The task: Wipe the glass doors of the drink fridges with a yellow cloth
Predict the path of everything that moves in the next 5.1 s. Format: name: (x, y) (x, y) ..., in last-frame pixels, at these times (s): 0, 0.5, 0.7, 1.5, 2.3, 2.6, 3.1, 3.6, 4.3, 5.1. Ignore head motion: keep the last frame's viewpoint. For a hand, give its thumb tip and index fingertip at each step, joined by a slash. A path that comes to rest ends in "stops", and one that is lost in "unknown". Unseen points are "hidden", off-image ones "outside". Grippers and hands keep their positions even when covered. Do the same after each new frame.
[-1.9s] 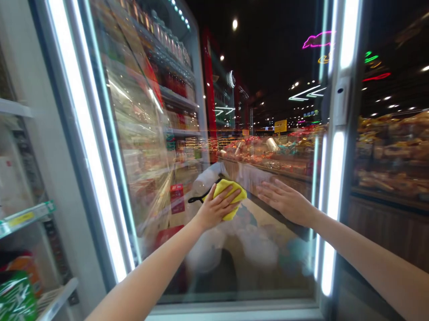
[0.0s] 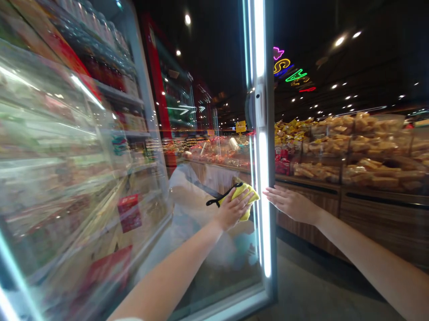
yellow cloth: (245, 200) (250, 196) (249, 193) (226, 198) (184, 220) (174, 243) (142, 248) (95, 250) outside (54, 300)
left hand: (245, 205)/(255, 200) (251, 206)/(259, 202) (251, 207)/(258, 201) (230, 215)/(238, 203) (186, 236)/(196, 222) (172, 255)/(185, 243) (149, 263)/(154, 244) (118, 258)/(109, 238) (71, 302)/(26, 303) (94, 282)/(54, 285)
right hand: (276, 203)/(263, 199) (278, 206)/(268, 202) (278, 207)/(268, 204) (273, 212)/(259, 209) (224, 231)/(212, 226) (217, 232)/(203, 227) (186, 244)/(170, 241) (171, 249)/(149, 250) (149, 271)/(125, 274) (164, 265)/(141, 266)

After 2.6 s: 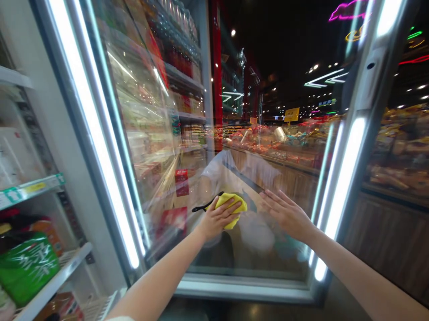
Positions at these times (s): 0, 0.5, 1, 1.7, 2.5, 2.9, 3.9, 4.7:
yellow cloth: (231, 209) (206, 205) (177, 196) (144, 227) (155, 220) (168, 220) (219, 217) (261, 218)
left hand: (229, 218)/(240, 212) (210, 218)/(215, 205) (190, 207)/(186, 191) (163, 225)/(144, 215) (174, 218)/(155, 211) (184, 225)/(178, 210) (218, 225)/(231, 218) (258, 228)/(275, 223)
right hand: (273, 211)/(260, 203) (245, 213)/(232, 206) (232, 212)/(216, 207) (217, 223)/(201, 219) (227, 223)/(211, 217) (247, 222)/(230, 216) (273, 231)/(259, 225) (298, 240)/(283, 230)

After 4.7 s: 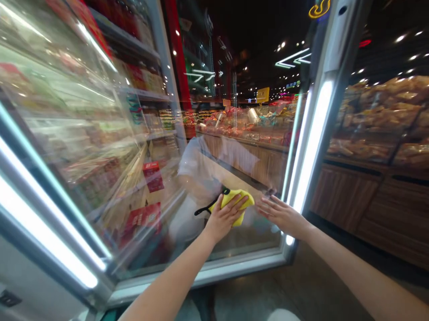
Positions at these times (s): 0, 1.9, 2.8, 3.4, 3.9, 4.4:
yellow cloth: (235, 204) (277, 209) (223, 214) (203, 239) (186, 247) (156, 248)
left hand: (233, 215)/(250, 207) (279, 213)/(288, 205) (222, 230)/(234, 220) (202, 247)/(211, 235) (197, 256)/(198, 243) (175, 256)/(161, 240)
right hand: (271, 218)/(257, 212) (314, 220)/(294, 208) (269, 230)/(253, 219) (236, 245)/(220, 235) (200, 248)/(180, 243) (196, 247)/(180, 241)

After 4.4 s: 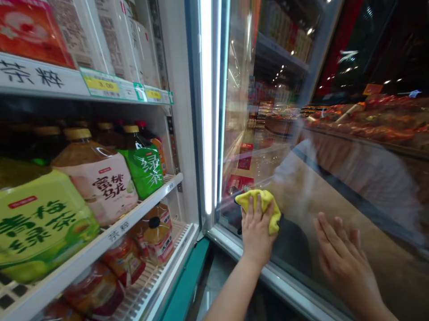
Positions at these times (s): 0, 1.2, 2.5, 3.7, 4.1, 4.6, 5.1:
yellow cloth: (260, 209) (222, 199) (271, 213) (372, 283) outside (428, 274) outside
left hand: (275, 230)/(269, 204) (233, 205)/(223, 195) (299, 227)/(285, 208) (367, 289)/(420, 312) outside (407, 299)/outside (386, 288)/(424, 274)
right hand: (320, 246)/(314, 224) (318, 249)/(313, 235) (427, 311)/(397, 286) outside outside (418, 294)/(421, 269) outside

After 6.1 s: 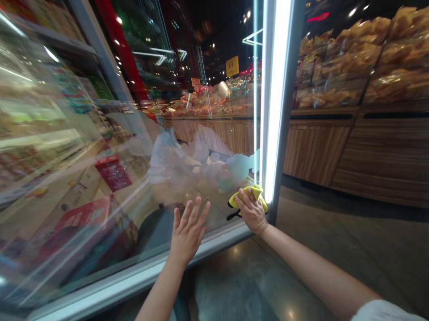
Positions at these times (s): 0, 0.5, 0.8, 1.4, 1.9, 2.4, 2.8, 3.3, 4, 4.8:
yellow cloth: (249, 199) (250, 202) (246, 212) (231, 223) (236, 221) (198, 233) (142, 252) (117, 264) (58, 275) (68, 295)
left hand: (206, 223)/(208, 204) (191, 232)/(188, 215) (179, 241)/(177, 224) (162, 255)/(159, 237) (151, 264)/(146, 247) (131, 276)/(119, 260) (120, 287)/(90, 273) outside/(39, 308) outside outside
right hand: (243, 202)/(233, 192) (238, 207)/(249, 195) (239, 215)/(248, 202) (220, 226)/(232, 213) (226, 225)/(235, 211) (191, 241)/(177, 233) (137, 268)/(111, 273) (110, 285)/(74, 304) (48, 307)/(17, 314) outside

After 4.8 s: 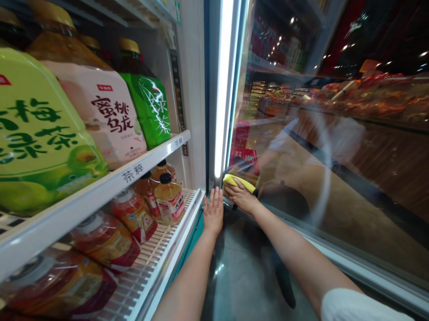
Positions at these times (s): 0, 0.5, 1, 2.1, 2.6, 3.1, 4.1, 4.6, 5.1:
yellow cloth: (239, 185) (296, 215) (311, 221) outside (394, 264) outside (406, 284) (386, 278) outside
left hand: (215, 208)/(222, 190) (227, 205)/(238, 188) (258, 205)/(275, 192) (333, 226)/(363, 220) (364, 241)/(404, 237) (362, 237)/(411, 237) (364, 238)/(414, 239) (361, 238)/(406, 240) (355, 237)/(398, 237)
right hand: (230, 197)/(221, 194) (284, 224)/(266, 219) (297, 232)/(283, 226) outside (365, 264)/(351, 254) outside (397, 285)/(382, 278) (384, 285)/(363, 267) outside

